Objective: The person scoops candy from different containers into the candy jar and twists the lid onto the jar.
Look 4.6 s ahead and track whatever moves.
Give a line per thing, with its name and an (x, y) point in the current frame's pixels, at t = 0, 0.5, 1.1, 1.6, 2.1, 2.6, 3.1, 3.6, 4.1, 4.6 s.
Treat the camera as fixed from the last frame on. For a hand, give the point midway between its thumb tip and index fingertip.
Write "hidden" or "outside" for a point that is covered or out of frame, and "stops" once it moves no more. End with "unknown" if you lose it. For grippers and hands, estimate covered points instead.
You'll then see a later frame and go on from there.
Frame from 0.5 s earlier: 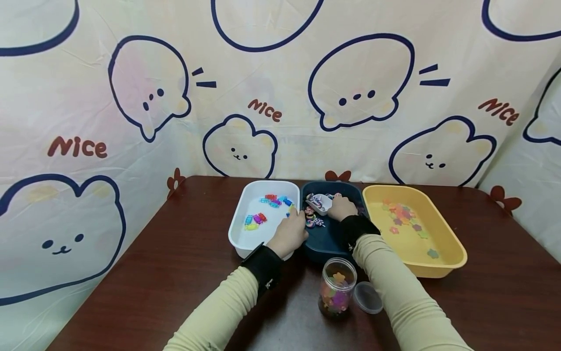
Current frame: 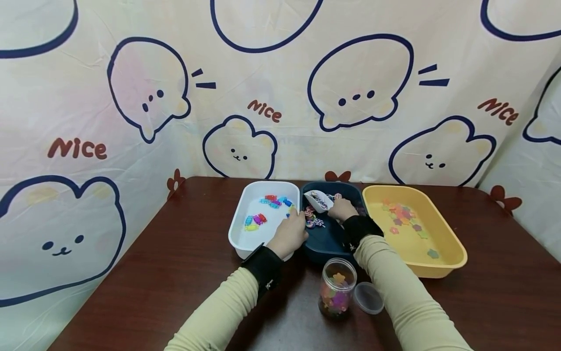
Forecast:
white plastic scoop: (323, 200) (326, 196) (357, 230) (367, 257) (365, 257) (368, 257) (309, 217) (283, 230) (283, 203) (273, 203)
bunch of swirl lollipop candies: (321, 199) (326, 195) (354, 230) (364, 257) (337, 281) stops
bunch of colorful translucent candies: (274, 201) (274, 201) (274, 201) (274, 201) (274, 201) (274, 201) (274, 201) (274, 201) (274, 201) (260, 200)
left hand: (314, 223) (314, 225) (315, 225) (350, 270) (350, 270) (348, 269) (270, 225) (244, 221) stops

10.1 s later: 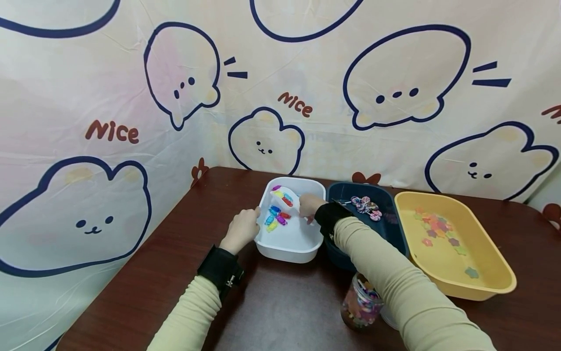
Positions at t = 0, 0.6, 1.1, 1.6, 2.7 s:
white plastic scoop: (287, 199) (290, 183) (314, 183) hidden (402, 273)
bunch of colorful translucent candies: (283, 195) (286, 180) (307, 180) hidden (367, 279)
left hand: (267, 217) (268, 216) (271, 215) (326, 247) (377, 284)
right hand: (310, 212) (314, 200) (345, 201) unknown

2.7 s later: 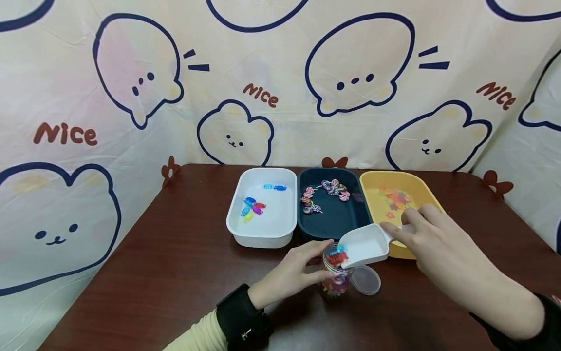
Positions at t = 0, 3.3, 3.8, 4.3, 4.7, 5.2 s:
white plastic scoop: (365, 245) hidden hidden (387, 215) (374, 247) (366, 244)
bunch of pastel flower candies: (397, 199) hidden hidden (386, 215) (372, 246) (350, 252)
left hand: (344, 257) (376, 234) (365, 221) (331, 239) (345, 258) (345, 258)

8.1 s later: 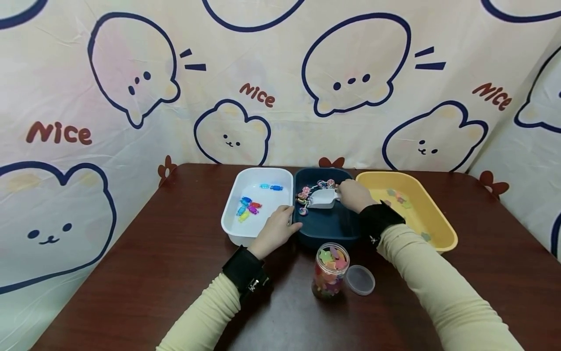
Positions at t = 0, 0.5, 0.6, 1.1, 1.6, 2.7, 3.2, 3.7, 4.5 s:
white plastic scoop: (323, 198) (322, 202) (321, 206) (316, 218) (318, 216) (354, 240) (356, 236) (364, 225) (356, 216)
bunch of swirl lollipop candies: (305, 208) (306, 211) (306, 218) (304, 228) (305, 221) (337, 254) stops
left hand: (307, 215) (308, 215) (308, 215) (307, 215) (307, 215) (343, 256) stops
right hand: (350, 195) (351, 198) (349, 200) (342, 207) (346, 211) (391, 228) (395, 223) (404, 214) (395, 218)

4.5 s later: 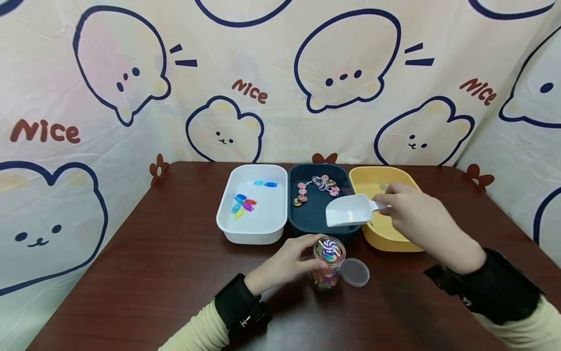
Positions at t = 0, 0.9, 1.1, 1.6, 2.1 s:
white plastic scoop: (351, 211) (333, 222) (335, 222) (330, 222) (330, 222)
right hand: (388, 211) (354, 228) (359, 230) (361, 279) (359, 281)

